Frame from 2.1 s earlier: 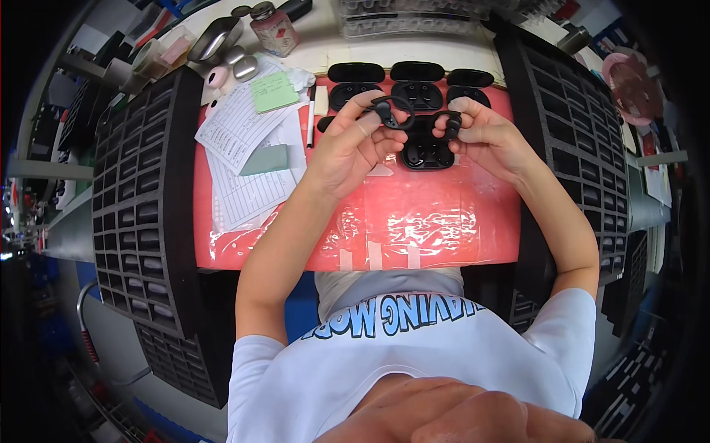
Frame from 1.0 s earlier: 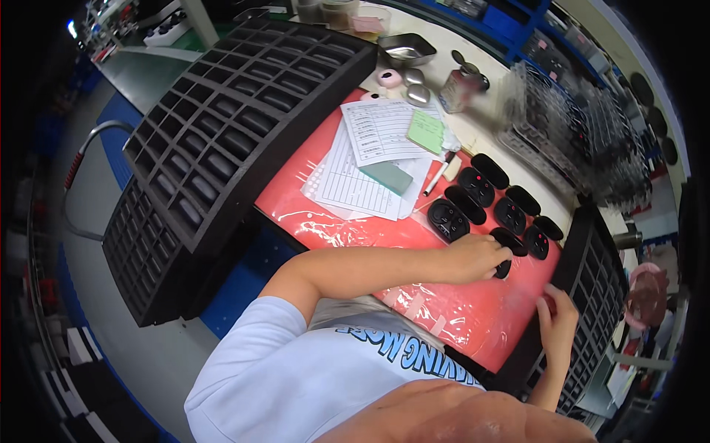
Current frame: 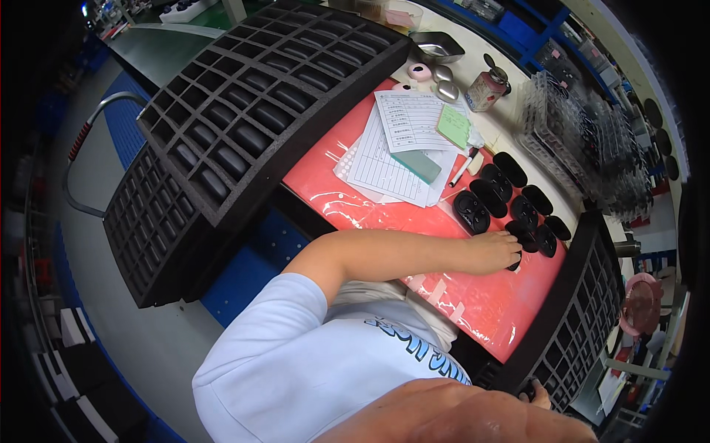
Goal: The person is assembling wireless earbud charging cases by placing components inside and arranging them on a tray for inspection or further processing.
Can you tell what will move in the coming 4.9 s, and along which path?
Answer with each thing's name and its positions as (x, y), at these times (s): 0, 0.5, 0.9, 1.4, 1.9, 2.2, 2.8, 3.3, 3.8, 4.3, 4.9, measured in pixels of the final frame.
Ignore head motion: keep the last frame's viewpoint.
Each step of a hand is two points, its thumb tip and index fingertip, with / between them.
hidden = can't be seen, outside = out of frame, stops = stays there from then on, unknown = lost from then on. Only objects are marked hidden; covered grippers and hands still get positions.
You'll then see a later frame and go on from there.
black earbud charging case: (527, 391) (553, 387) (555, 275) (540, 266) (527, 269) stops
black ear-hook earbud: hidden hidden hidden hidden hidden hidden (576, 227) (517, 286) (526, 260) (526, 270) (527, 269)
black ear-hook earbud: hidden hidden hidden hidden hidden hidden (580, 241) (539, 296) (559, 269) (532, 276) (534, 275)
left hand: (507, 263)/(510, 258) (504, 268)/(513, 259) (546, 287)/(560, 251) (516, 286)/(540, 253) (490, 311)/(514, 295) (499, 303)/(516, 295) (523, 273)/(542, 258) (514, 279)/(521, 274) (518, 254)/(534, 253) (517, 277)/(530, 262) (538, 267)/(543, 258)
right hand: (525, 398)/(537, 384) (550, 396)/(561, 379) (576, 271)/(565, 252) (565, 254)/(561, 244) (580, 224)/(582, 210) (589, 162)/(593, 150) (584, 223)/(575, 221) (541, 280)/(529, 281) (564, 273)/(563, 256) (532, 286)/(538, 273) (563, 259)/(564, 252)

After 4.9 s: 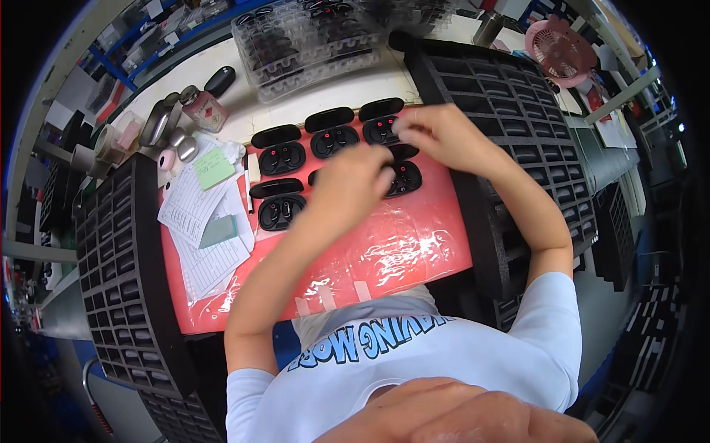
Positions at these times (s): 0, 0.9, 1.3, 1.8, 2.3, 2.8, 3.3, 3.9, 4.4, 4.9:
left hand: (388, 175)/(385, 161) (257, 129)/(234, 104) (263, 129)/(241, 101) (271, 136)/(251, 105) (279, 136)/(262, 106) (278, 137)/(262, 107) (277, 138)/(259, 108) (274, 139)/(258, 107) (275, 138)/(255, 111) (272, 138)/(252, 112)
right hand: (405, 135)/(401, 127) (369, 78)/(361, 65) (360, 95)/(353, 70) (353, 100)/(347, 87) (352, 103)/(346, 93) (354, 104)/(346, 95) (353, 108)/(345, 96) (352, 112)/(344, 98) stops

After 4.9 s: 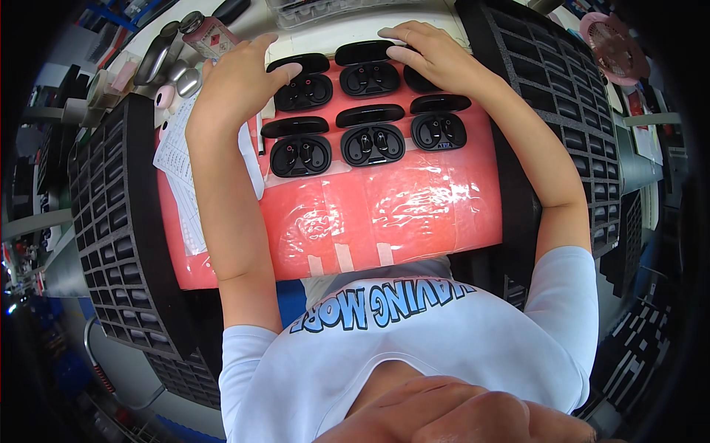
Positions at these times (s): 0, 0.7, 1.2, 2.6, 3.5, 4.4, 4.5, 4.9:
black earbud charging case: (304, 86) (308, 92) (303, 94) (304, 128) (71, 239) hidden hidden hidden
black earbud charging case: (368, 73) (368, 80) (372, 80) (362, 82) (324, 117) (75, 184) (71, 185) hidden
black earbud charging case: (300, 150) (300, 150) (305, 155) (327, 152) (90, 252) (95, 231) (94, 227) (93, 238)
black earbud charging case: (372, 138) (372, 138) (367, 147) (393, 79) (354, 143) (83, 199) (77, 202) (71, 201)
left hand: (293, 68)/(269, 37) (321, 92)/(289, 65) (299, 159)/(286, 131) (323, 184)/(309, 156) (87, 257)/(81, 249) (95, 227)/(90, 228) (95, 226)/(91, 227) (95, 235)/(93, 236)
right hand: (392, 50)/(383, 32) (402, 97)/(395, 68) (386, 153)/(386, 128) (391, 78)/(387, 74) (362, 155)/(365, 121) (88, 212)/(88, 182) (83, 218)/(81, 187) (78, 225)/(79, 196)

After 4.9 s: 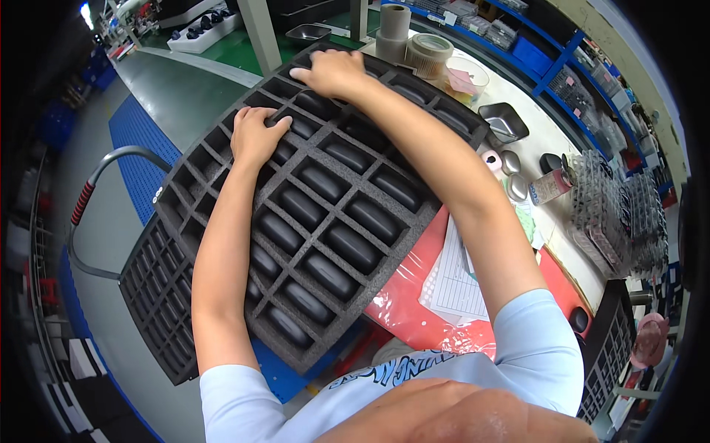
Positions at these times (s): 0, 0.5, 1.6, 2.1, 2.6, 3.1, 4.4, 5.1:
black earbud charging case: (578, 320) (578, 320) (578, 320) (558, 349) (560, 346) (561, 343) hidden hidden
left hand: (287, 121)/(274, 114) (275, 113)/(272, 112) (488, 301)/(517, 274) (573, 349)/(567, 334) (552, 361)/(560, 339) (555, 359)/(558, 334) (230, 164)/(217, 141) (429, 179)/(425, 144)
right hand: (290, 88)/(316, 72) (284, 114)/(306, 82) (617, 312)/(626, 306) (611, 302)/(624, 293) (610, 303)/(625, 295) (609, 299)/(622, 290) (606, 297)/(613, 289) (608, 312)/(616, 307)

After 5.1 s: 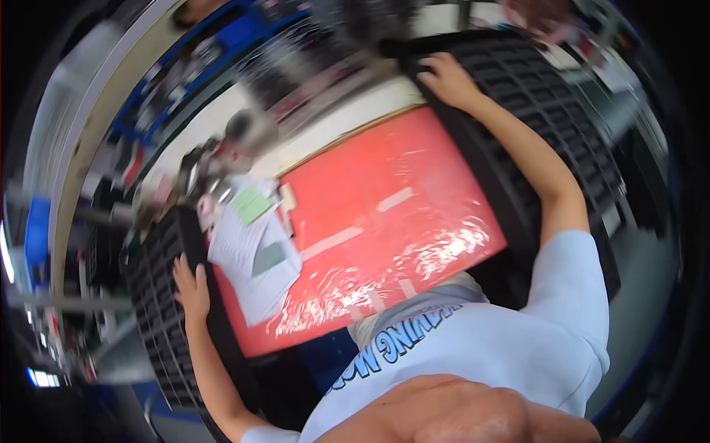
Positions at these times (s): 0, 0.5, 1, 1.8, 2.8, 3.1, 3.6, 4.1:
black ear-hook earbud: hidden hidden hidden hidden (271, 33) (302, 172) (329, 190) (312, 183)
black ear-hook earbud: hidden hidden hidden hidden (277, 33) (307, 164) (342, 183) (336, 170)
left hand: (197, 268)/(180, 256) (201, 260)/(178, 245) (190, 266)/(183, 254) (333, 185)/(309, 169) (314, 192)/(301, 182) (304, 188)/(291, 175) (321, 188)/(329, 180) (303, 186)/(311, 175)
right hand: (427, 77)/(427, 61) (554, 114)/(553, 101) (544, 125)/(534, 104) (331, 143)/(323, 148) (262, 40)/(268, 42) (308, 156)/(310, 158) (334, 171)/(335, 182) (345, 155)/(333, 158)

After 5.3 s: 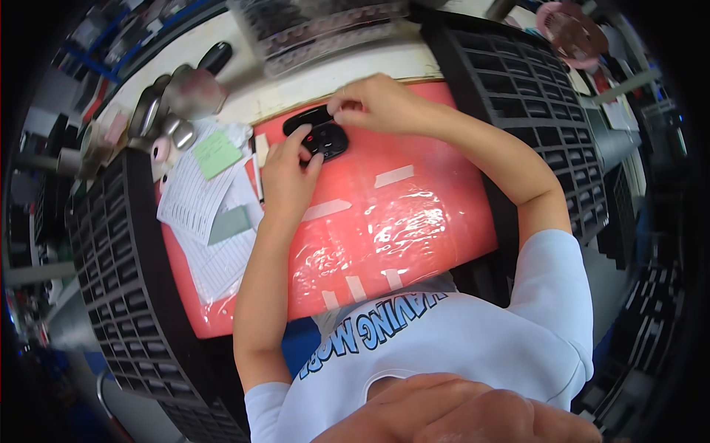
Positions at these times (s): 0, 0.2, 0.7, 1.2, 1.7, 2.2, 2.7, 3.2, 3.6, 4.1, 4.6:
black earbud charging case: (319, 135) (320, 135) (290, 129) (285, 141) stops
black earbud charging case: hidden hidden hidden (423, 71) (376, 87) (365, 112) (362, 107) (359, 108) stops
black ear-hook earbud: hidden hidden hidden hidden hidden hidden hidden (376, 117) (352, 106) (357, 119) hidden
black ear-hook earbud: hidden hidden hidden hidden hidden hidden hidden (404, 116) (397, 103) (378, 107) hidden
left hand: (317, 159)/(310, 132) (324, 160)/(323, 140) (304, 155)/(308, 135) (391, 120)/(366, 88) (377, 118)/(344, 95) (399, 162)/(388, 123) (385, 137)/(381, 120) (373, 123)/(366, 103) (344, 115)/(352, 99) (351, 129)/(349, 109) (370, 141)/(373, 125)
right hand: (348, 114)/(343, 106) (429, 29)/(428, 21) (522, 75)/(512, 60) (432, 49)/(408, 39) (384, 65)/(370, 68) (369, 2)/outside outside (395, 108)/(386, 106) (392, 89)/(386, 92) (386, 108)/(372, 94) (408, 75)/(401, 67)

